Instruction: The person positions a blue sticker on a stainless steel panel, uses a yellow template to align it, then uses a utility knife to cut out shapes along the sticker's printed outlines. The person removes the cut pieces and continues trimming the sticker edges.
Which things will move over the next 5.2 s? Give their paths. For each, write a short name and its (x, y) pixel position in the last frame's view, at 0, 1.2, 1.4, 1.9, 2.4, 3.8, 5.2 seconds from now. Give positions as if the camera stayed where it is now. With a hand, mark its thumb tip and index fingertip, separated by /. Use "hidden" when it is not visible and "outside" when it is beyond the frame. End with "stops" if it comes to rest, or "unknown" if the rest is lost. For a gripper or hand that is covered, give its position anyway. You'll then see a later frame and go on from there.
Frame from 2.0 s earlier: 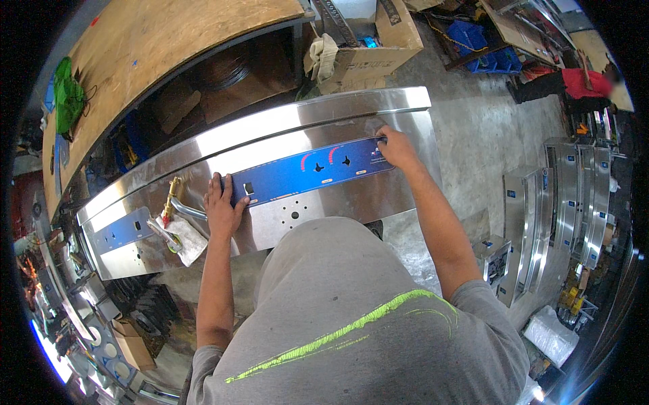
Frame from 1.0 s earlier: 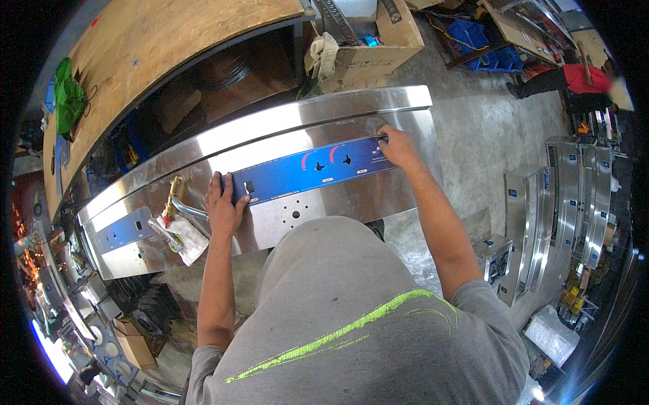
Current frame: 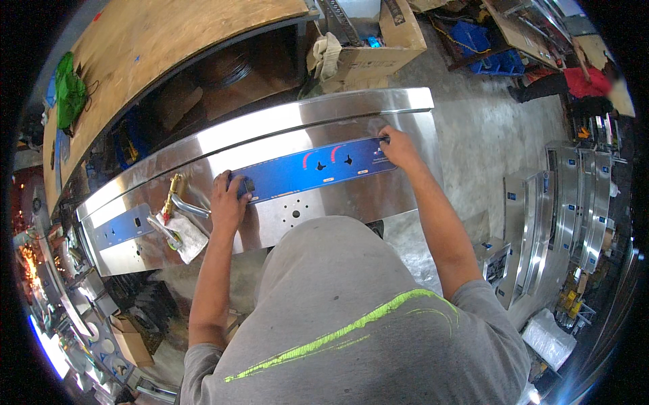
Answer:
right hand: (381, 143)/(381, 135) (381, 144)/(381, 135) (380, 144)/(380, 134) (380, 144)/(381, 135) (380, 145)/(381, 135) (339, 167)/(356, 139) (363, 162)/(374, 141)

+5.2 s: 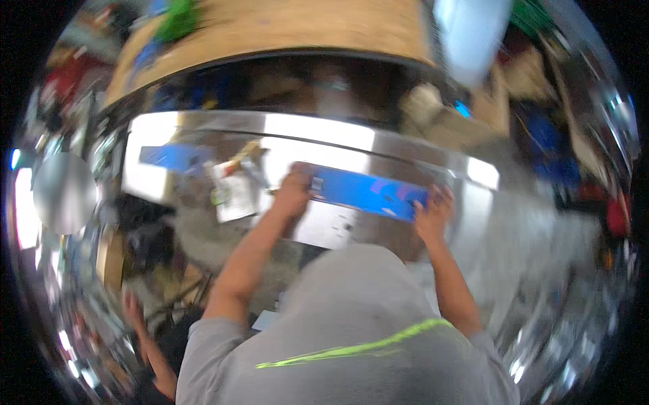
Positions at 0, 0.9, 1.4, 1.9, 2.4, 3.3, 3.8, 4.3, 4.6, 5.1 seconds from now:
blue control panel sticker: (367, 193) (370, 186) (375, 188) (374, 186) (379, 187) (378, 200) (384, 203) (382, 204) (382, 203) (383, 198)
left hand: (315, 193)/(314, 171) (312, 186)/(310, 158) (312, 186)/(310, 158) (313, 185)/(311, 158) (315, 187)/(312, 159) (324, 198)/(322, 172) stops

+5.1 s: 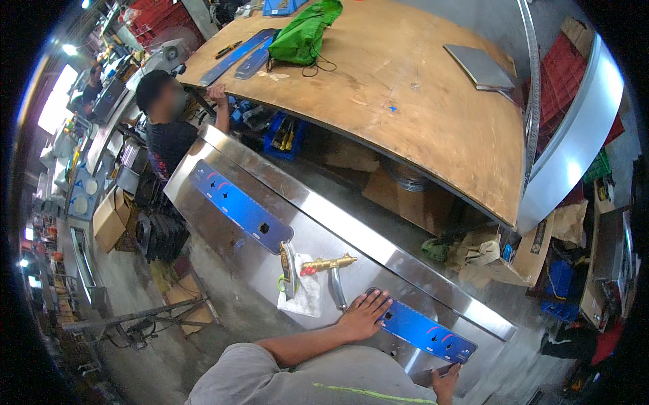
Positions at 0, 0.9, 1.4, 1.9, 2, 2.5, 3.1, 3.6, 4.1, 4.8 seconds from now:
dark utility knife: (443, 370) (400, 320) (363, 275) (312, 212) (303, 195) hidden hidden hidden hidden (261, 154)
left hand: (381, 322)/(389, 300) (294, 307)/(293, 299) (252, 336)/(251, 329) (206, 297)/(206, 297) (204, 298)/(204, 299) (176, 245)/(176, 246) (242, 141)/(242, 141) (253, 136)/(253, 136) (292, 147)/(295, 140) (304, 158)/(307, 143)
right hand: (430, 372)/(459, 364) (435, 327)/(445, 314) (355, 278)/(363, 269) (307, 214)/(314, 206) (297, 198)/(305, 192) (266, 147)/(279, 153) (269, 161)/(278, 168) (260, 158)/(271, 167) (253, 159)/(265, 165) (248, 154)/(261, 161)

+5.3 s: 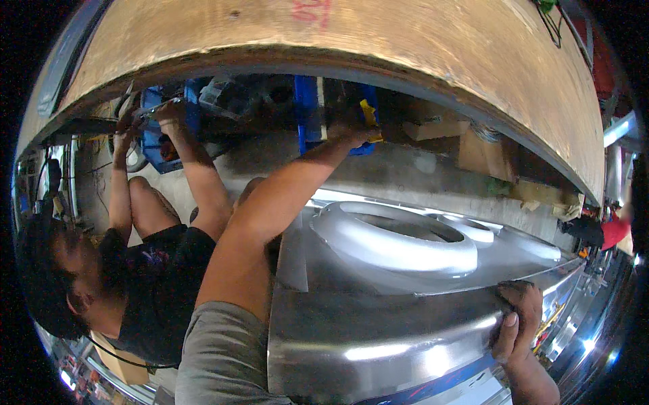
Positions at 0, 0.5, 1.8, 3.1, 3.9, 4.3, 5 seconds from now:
yellow-handled snips: (368, 115) (358, 98) hidden hidden hidden hidden hidden
left hand: (372, 132)/(364, 101) (362, 102)/(353, 68) (316, 97)/(306, 62) (283, 192)/(272, 176) unknown
right hand: (508, 315)/(504, 294) (510, 316)/(506, 292) (507, 320)/(503, 298) (481, 280)/(484, 267) (508, 340)/(514, 331) (504, 338)/(507, 331) (476, 340)/(480, 332)

